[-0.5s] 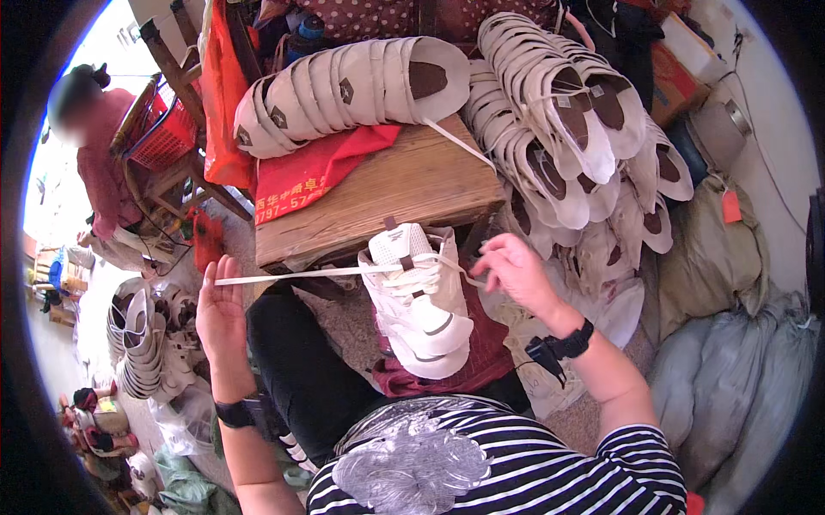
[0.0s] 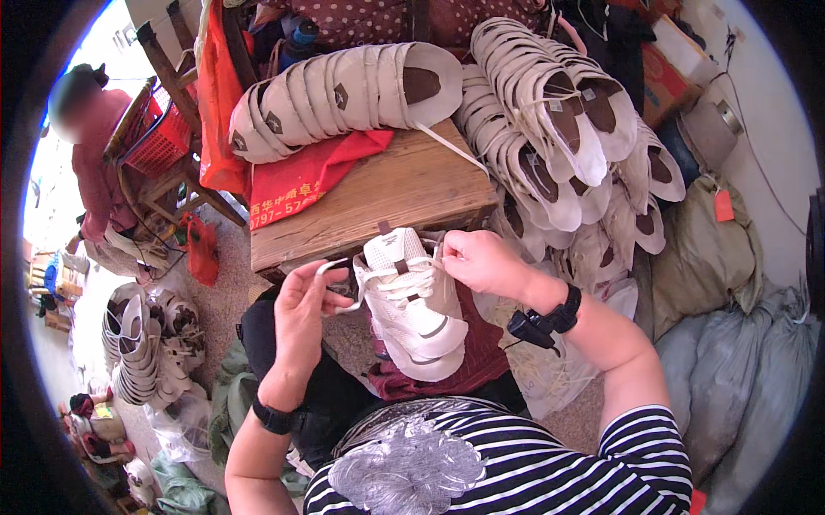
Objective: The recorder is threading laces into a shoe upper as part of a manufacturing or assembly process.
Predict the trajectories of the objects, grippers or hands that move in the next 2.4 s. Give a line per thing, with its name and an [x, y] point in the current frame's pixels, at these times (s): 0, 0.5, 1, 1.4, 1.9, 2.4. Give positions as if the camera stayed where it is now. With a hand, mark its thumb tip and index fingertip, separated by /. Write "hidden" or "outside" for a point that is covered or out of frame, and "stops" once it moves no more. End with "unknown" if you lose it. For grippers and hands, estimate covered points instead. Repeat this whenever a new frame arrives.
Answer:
left hand: [320, 273]/[325, 263] [369, 287]/[372, 299] [369, 282]/[365, 290] [378, 275]/[371, 268] [376, 278]/[371, 277] [378, 191]/[382, 193]
right hand: [446, 258]/[452, 259] [450, 261]/[443, 244] [452, 256]/[452, 248] [441, 259]/[451, 249] [429, 257]/[442, 255] [394, 212]/[394, 218]

